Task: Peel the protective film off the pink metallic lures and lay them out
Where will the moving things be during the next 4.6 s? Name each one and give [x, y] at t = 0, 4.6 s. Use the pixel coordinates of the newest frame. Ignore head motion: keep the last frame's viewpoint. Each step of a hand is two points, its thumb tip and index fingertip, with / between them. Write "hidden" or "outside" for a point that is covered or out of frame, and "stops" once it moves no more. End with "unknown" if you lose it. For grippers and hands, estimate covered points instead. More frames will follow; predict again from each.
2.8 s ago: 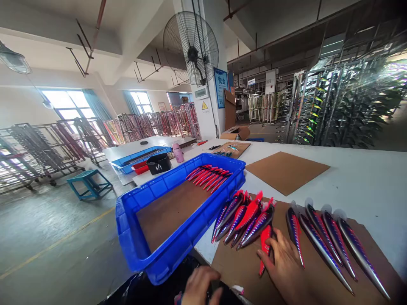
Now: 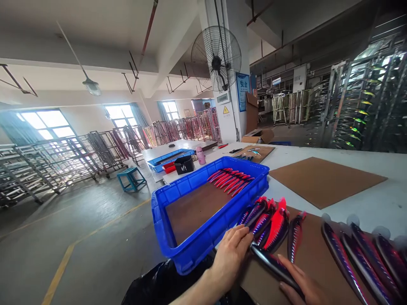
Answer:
left hand: [253, 250]/[255, 235] [282, 262]/[289, 248]

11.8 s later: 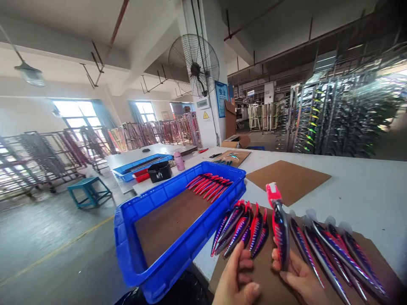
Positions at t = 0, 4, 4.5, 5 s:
pink and purple metallic lure: [280, 235] [257, 287] [257, 279] [257, 274]
pink and blue protective film: [273, 194] [233, 279] [242, 242] [232, 243]
left hand: [256, 283]/[243, 240] [219, 244]/[227, 251] [214, 241]/[230, 241] [237, 259]/[239, 261]

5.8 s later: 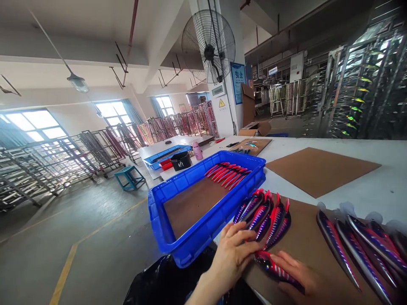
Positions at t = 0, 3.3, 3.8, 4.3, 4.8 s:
pink and purple metallic lure: [279, 270] hidden [306, 237] [316, 239] [316, 239]
pink and purple metallic lure: [275, 222] [275, 222] [275, 222] [275, 222] [285, 225]
left hand: [255, 254]/[263, 250] [263, 272]/[256, 276] unknown

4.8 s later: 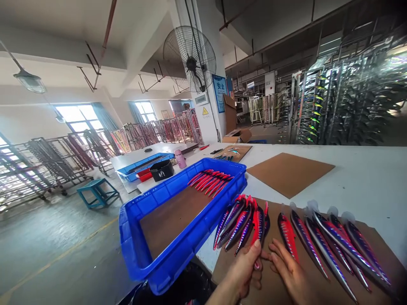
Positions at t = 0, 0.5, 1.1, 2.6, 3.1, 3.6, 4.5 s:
pink and purple metallic lure: [258, 230] [277, 239] [260, 265] [259, 268] [261, 266] [264, 264] [259, 269]
pink and blue protective film: [256, 205] [265, 210] hidden [234, 247] [229, 264] [239, 233] [231, 248]
right hand: [274, 250]/[269, 240] [277, 255]/[270, 242] [264, 274]/[258, 255] unknown

